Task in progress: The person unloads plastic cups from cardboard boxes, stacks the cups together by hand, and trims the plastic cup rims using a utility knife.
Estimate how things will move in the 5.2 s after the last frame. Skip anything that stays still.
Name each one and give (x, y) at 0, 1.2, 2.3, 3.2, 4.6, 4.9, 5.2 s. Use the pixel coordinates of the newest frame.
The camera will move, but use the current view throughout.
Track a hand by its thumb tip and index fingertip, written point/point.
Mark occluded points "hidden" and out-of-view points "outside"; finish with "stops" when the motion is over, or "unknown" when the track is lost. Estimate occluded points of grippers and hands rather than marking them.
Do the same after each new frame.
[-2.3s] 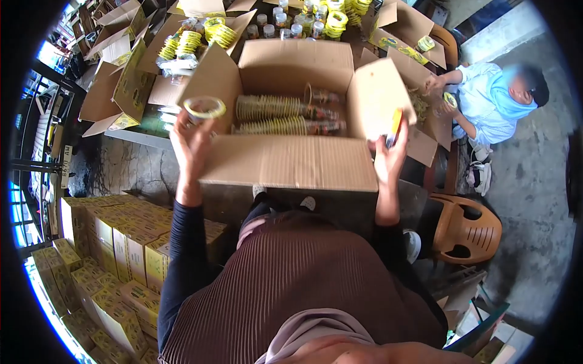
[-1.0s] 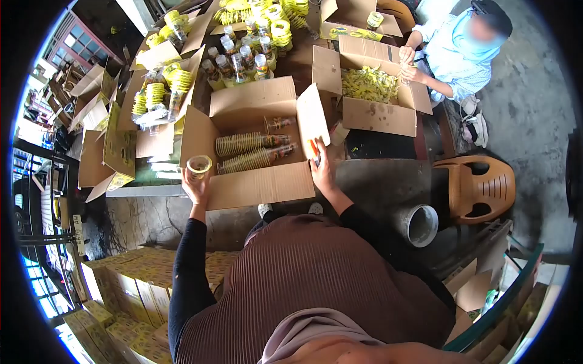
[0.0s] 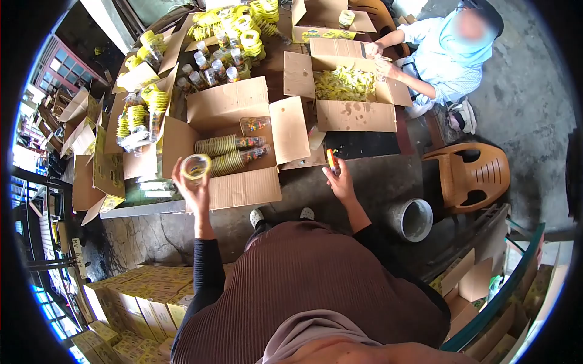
clear plastic cup with yellow rim: (195, 170) (213, 169) (230, 139) (311, 140) (338, 146) (334, 143) (334, 143)
clear plastic blade case: (335, 167) (338, 155) (336, 152) (355, 146) (372, 141) stops
orange blade case cap: (331, 157) (331, 152) (330, 150) (345, 146) (381, 130) stops
left hand: (208, 168)/(190, 158) (223, 153)/(215, 162) (241, 135)/(227, 132) (326, 139)/(306, 128) (340, 149)/(335, 136) (375, 141)/(365, 129) (376, 142)/(370, 142)
right hand: (324, 167)/(331, 157) (335, 155)/(334, 145) (331, 153)/(329, 144) (351, 152)/(349, 143) (379, 132)/(375, 123) (374, 134)/(370, 129) (376, 134)/(372, 130)

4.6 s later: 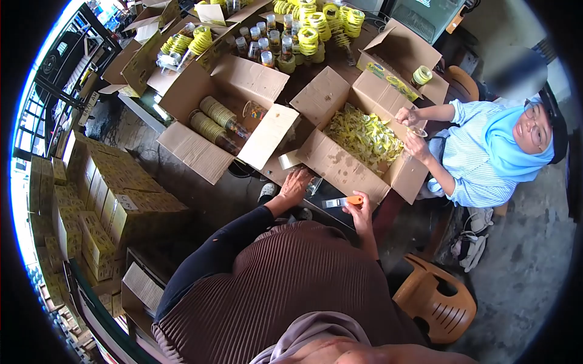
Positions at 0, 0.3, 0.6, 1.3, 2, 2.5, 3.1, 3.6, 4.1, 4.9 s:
clear plastic blade case: (335, 203) (332, 200) (332, 200) (340, 199) (336, 197) (346, 207) (345, 215) (349, 216) (353, 213) (356, 209)
orange blade case cap: (353, 200) (347, 200) (346, 200) (367, 220) hidden hidden (361, 213) stops
left hand: (305, 187)/(310, 173) (330, 204)/(332, 186) (334, 207)/(331, 202) (340, 204)/(336, 205) (344, 185)/(352, 205) (355, 201)/(347, 215) (354, 209)/(342, 221) (353, 210)/(355, 220) (359, 210)/(363, 217) (358, 211)/(362, 214)
right hand: (348, 200)/(354, 189) (341, 198)/(343, 191) (340, 200)/(342, 193) (363, 218)/(367, 210) (369, 207)/(372, 204) (369, 200)/(362, 199) (355, 214)/(354, 210) (371, 215)/(374, 214) (375, 214)/(379, 212) (378, 211)/(390, 202)

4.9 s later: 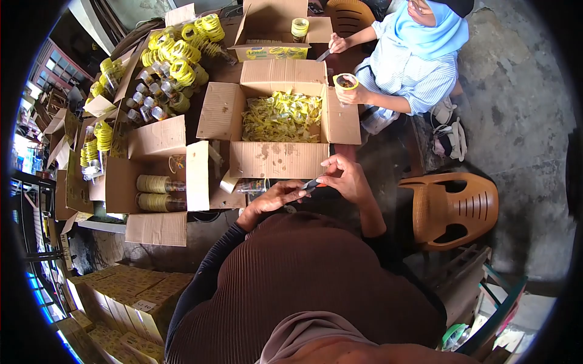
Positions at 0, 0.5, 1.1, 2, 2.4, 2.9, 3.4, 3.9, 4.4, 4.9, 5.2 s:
clear plastic blade case: (302, 188) (297, 189) (278, 189) (270, 196) (283, 195) (296, 194) (299, 195) (298, 197) (300, 191) (299, 192) (293, 189)
orange blade case cap: (321, 183) (321, 183) (321, 183) (322, 185) (317, 194) (313, 187) (314, 189) (313, 191) (316, 183) (316, 183) (333, 171)
metal utility knife blade: (314, 183) (313, 180) (353, 178) hidden hidden hidden hidden hidden hidden hidden hidden
left hand: (303, 190)/(311, 188) (300, 190)/(306, 191) (279, 190)/(285, 189) (271, 198)/(275, 200) (283, 200)/(285, 188) (296, 200)/(293, 177) (301, 200)/(301, 179) (301, 202)/(303, 184) (302, 192)/(298, 191) (301, 193)/(299, 193) (287, 190)/(289, 197)
right hand: (319, 178)/(325, 162) (321, 170)/(326, 160) (364, 170)/(369, 163) (323, 187)/(326, 177) (319, 197)/(322, 191) (315, 191)/(317, 179) (317, 191)/(315, 181) (315, 193)/(315, 182) (318, 185)/(318, 174) (319, 185)/(317, 174) (336, 171)/(336, 164)

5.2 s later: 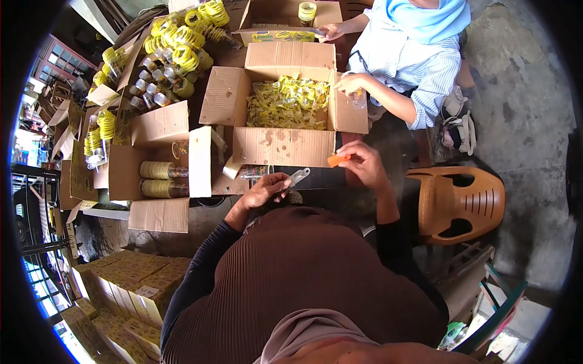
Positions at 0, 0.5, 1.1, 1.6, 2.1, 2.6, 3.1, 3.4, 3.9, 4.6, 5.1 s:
clear plastic cup with yellow rim: (256, 172) (256, 172) (256, 172) (256, 172) (256, 172) (256, 172) (259, 174) (260, 180) (250, 171) (265, 147) (282, 142)
clear plastic blade case: (296, 177) (291, 189) (289, 185) (266, 188) (221, 194) (221, 186) stops
orange blade case cap: (337, 160) (306, 182) (306, 176) (278, 180) (219, 186) (215, 180) hidden hidden hidden hidden hidden
metal utility knife blade: hidden hidden hidden hidden hidden (329, 181) hidden hidden hidden (288, 139) hidden
left hand: (289, 178)/(292, 185) (292, 183)/(295, 190) (289, 187)/(292, 187) (271, 187)/(270, 189) (226, 191)/(224, 188) (241, 190)/(238, 180) (266, 182)/(266, 161) (262, 185)/(268, 169) (256, 178)/(250, 155) (270, 151)/(261, 129) (291, 148)/(277, 134)
right hand: (341, 160)/(341, 153) (315, 176)/(315, 176) (301, 184)/(296, 170) (343, 147)/(340, 142) (324, 162)/(326, 155) (327, 179)/(331, 173) (327, 205)/(330, 207) (330, 214)/(325, 215) (315, 170)/(290, 160) (277, 138)/(281, 134) (297, 128)/(299, 128)

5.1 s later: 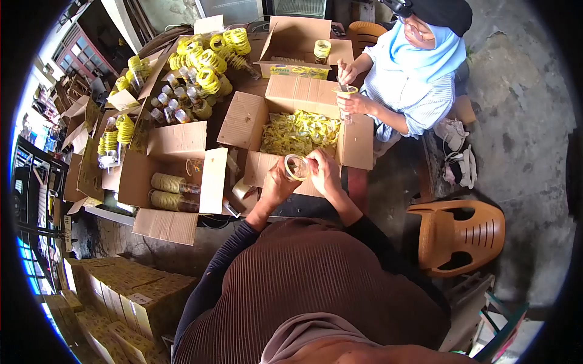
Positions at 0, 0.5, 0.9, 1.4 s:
clear plastic cup with yellow rim: (295, 168) (280, 173) (282, 168) (289, 165)
left hand: (302, 175)/(291, 160) (295, 171)/(282, 165) (291, 173)/(278, 157) (293, 176)/(283, 156)
right hand: (309, 156)/(311, 156) (318, 148)/(322, 146) (308, 144)/(308, 138) (296, 151)/(296, 148)

